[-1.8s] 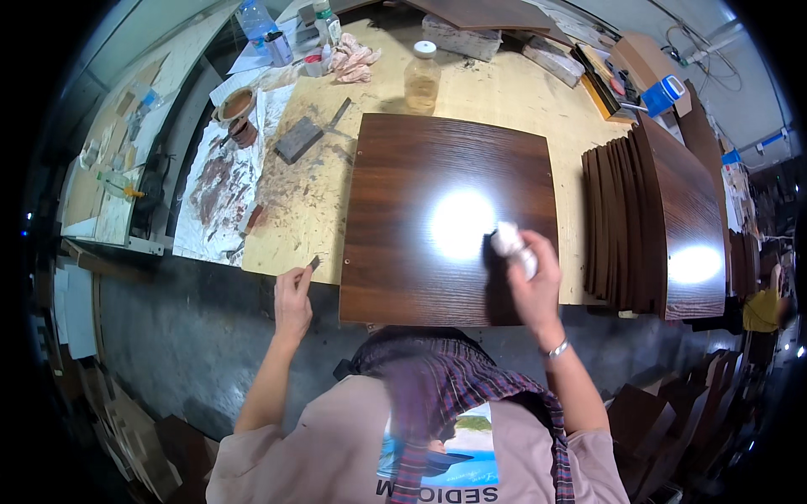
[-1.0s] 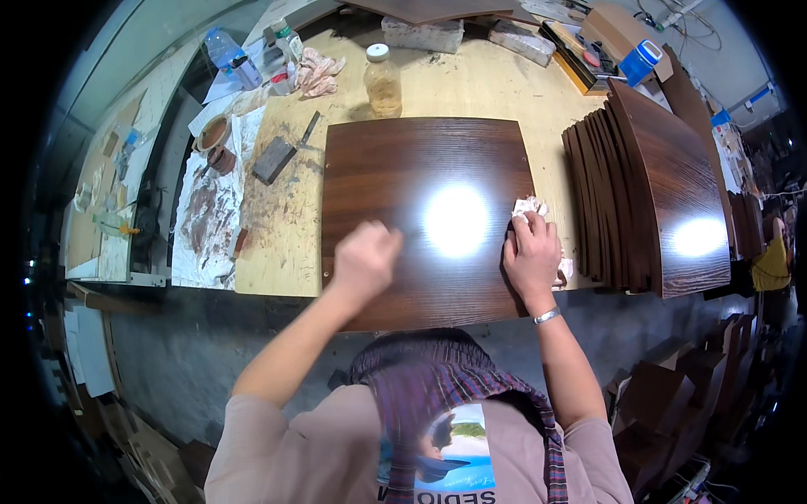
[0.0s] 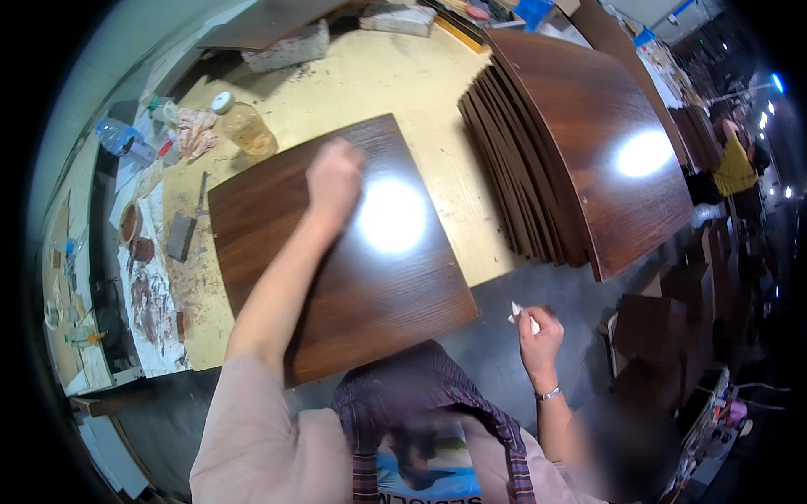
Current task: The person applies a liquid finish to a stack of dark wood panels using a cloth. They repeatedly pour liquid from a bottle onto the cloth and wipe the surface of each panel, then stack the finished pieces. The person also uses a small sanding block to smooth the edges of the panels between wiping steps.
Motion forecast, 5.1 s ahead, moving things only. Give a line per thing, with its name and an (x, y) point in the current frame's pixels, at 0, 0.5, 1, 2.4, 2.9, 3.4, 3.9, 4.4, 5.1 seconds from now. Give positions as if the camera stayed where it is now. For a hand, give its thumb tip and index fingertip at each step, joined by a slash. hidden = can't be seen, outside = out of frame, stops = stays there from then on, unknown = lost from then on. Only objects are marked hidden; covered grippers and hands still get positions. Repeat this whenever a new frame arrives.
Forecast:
stained white wiping cloth: (522, 318) (514, 338) (492, 268) hidden hidden hidden hidden hidden hidden
thin dark metal scraper blade: hidden (477, 361) hidden (313, 343) (203, 324) stops
small gray sanding block: (178, 325) (178, 325) (178, 325) (178, 325) (178, 325) (229, 328) (205, 169) (214, 272) (287, 420)
left hand: (357, 175)/(356, 179) (443, 334)/(457, 331) (290, 241)/(297, 231) (286, 344)/(285, 351) (180, 327)/(176, 325) (232, 337)/(222, 319) (212, 180)/(213, 164) (228, 290)/(231, 265) (285, 420)/(269, 401)
right hand: (522, 312)/(522, 315) (518, 331)/(517, 332) (434, 225)/(445, 228) (441, 208)/(463, 233) (445, 209)/(463, 230) (450, 209)/(468, 229) (458, 211)/(477, 229) (455, 207)/(473, 226) (439, 204)/(455, 224)

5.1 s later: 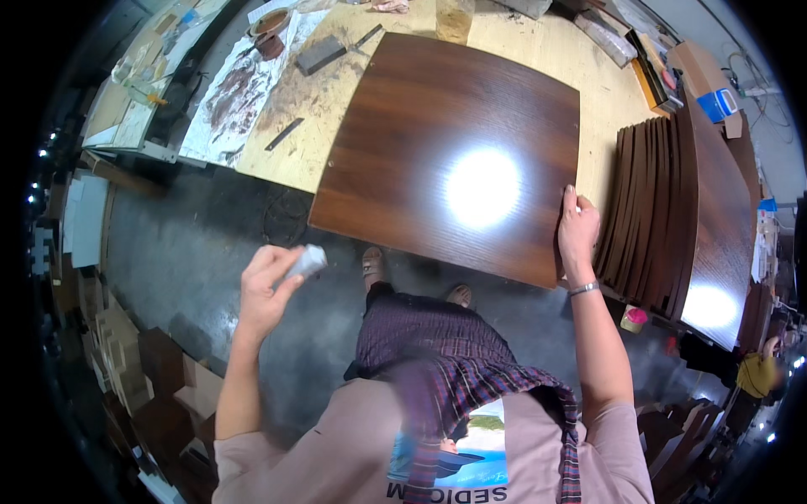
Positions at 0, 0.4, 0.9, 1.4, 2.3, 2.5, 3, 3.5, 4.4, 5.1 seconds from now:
stained white wiping cloth: hidden hidden (543, 341) (529, 294) (525, 305) (525, 307) (531, 213) (385, 63) (243, 187) (385, 206)
small gray sanding block: (305, 263) (533, 295) (588, 317) (577, 124) (403, 31) (316, 47) (266, 99) stops
dark wood panel: (460, 154) (467, 158) (470, 156) (470, 156) (475, 155) (463, 149) (488, 123) (459, 150) (453, 155) (458, 150)
left hand: (296, 266)/(297, 236) (503, 296)/(502, 273) (564, 319)/(581, 300) (558, 125)/(571, 121) (403, 37)/(391, 31) (316, 53)/(304, 49) (389, 101)/(377, 78) (390, 54)/(397, 43) (249, 175)/(245, 157) (373, 213)/(375, 182)
right hand: (568, 187)/(566, 214) (565, 207)/(557, 224) (553, 326)/(552, 330) (523, 288)/(533, 290) (527, 286)/(530, 293) (530, 288)/(533, 298) (560, 200)/(555, 181) (541, 144)/(578, 136) (545, 139)/(579, 131) (542, 132)/(576, 125)

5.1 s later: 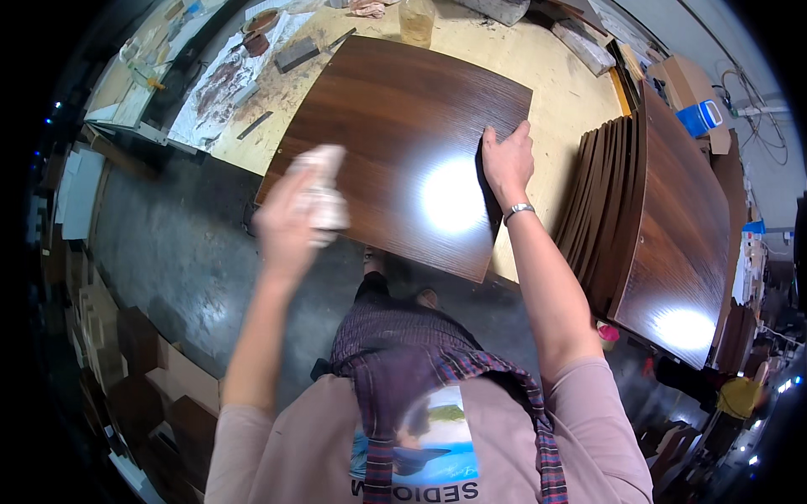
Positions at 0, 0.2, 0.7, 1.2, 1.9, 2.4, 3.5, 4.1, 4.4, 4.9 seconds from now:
stained white wiping cloth: (320, 192) (497, 326) (386, 165) (316, 50) (408, 138) (426, 133) (426, 136) (424, 128) (422, 126) (469, 176)
small gray sanding block: (245, 94) (245, 94) (245, 94) (245, 94) (245, 94) (293, 110) (290, 163) (294, 145) (250, 198) (393, 281)
left hand: (308, 197)/(311, 169) (495, 333)/(508, 332) (376, 152)/(384, 132) (319, 54)/(321, 38) (297, 79)/(302, 71) (288, 122)/(294, 105) (278, 170)/(291, 154) (287, 158)/(296, 139) (245, 212)/(247, 187) (384, 290)/(378, 271)
right hand: (488, 130)/(529, 125) (486, 130)/(526, 124) (494, 135)/(532, 130) (408, 188)/(449, 144) (376, 189)/(425, 143) (379, 166)/(400, 139) (382, 163)/(404, 139) (385, 155)/(402, 133) (384, 153)/(399, 130) (445, 213)/(453, 191)

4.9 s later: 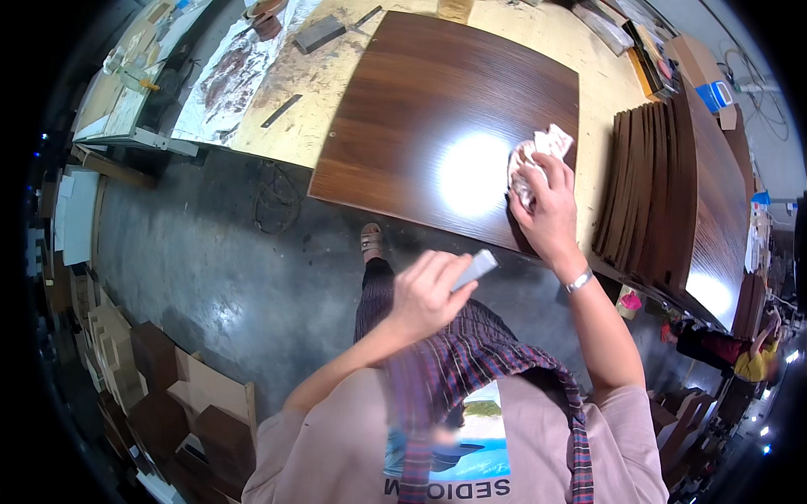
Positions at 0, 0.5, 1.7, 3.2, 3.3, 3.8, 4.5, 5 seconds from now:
stained white wiping cloth: (536, 159) (547, 320) (536, 300) (263, 180) (296, 164) (341, 169) (417, 241) (373, 200)
small gray sanding block: (474, 268) (554, 276) (564, 67) (264, 104) stops
left hand: (463, 278)/(458, 259) (545, 291)/(552, 272) (561, 71)/(551, 61) (255, 160)/(265, 144) (276, 138)/(289, 119) (359, 205)/(361, 183) (405, 268)/(428, 254) (345, 212)/(364, 206)
right hand: (514, 195)/(523, 174) (541, 327)/(549, 318) (526, 302)/(534, 298) (521, 139)/(540, 113) (524, 138)/(542, 112) (521, 128)/(540, 105) (518, 127)/(539, 105) (499, 150)/(526, 118)

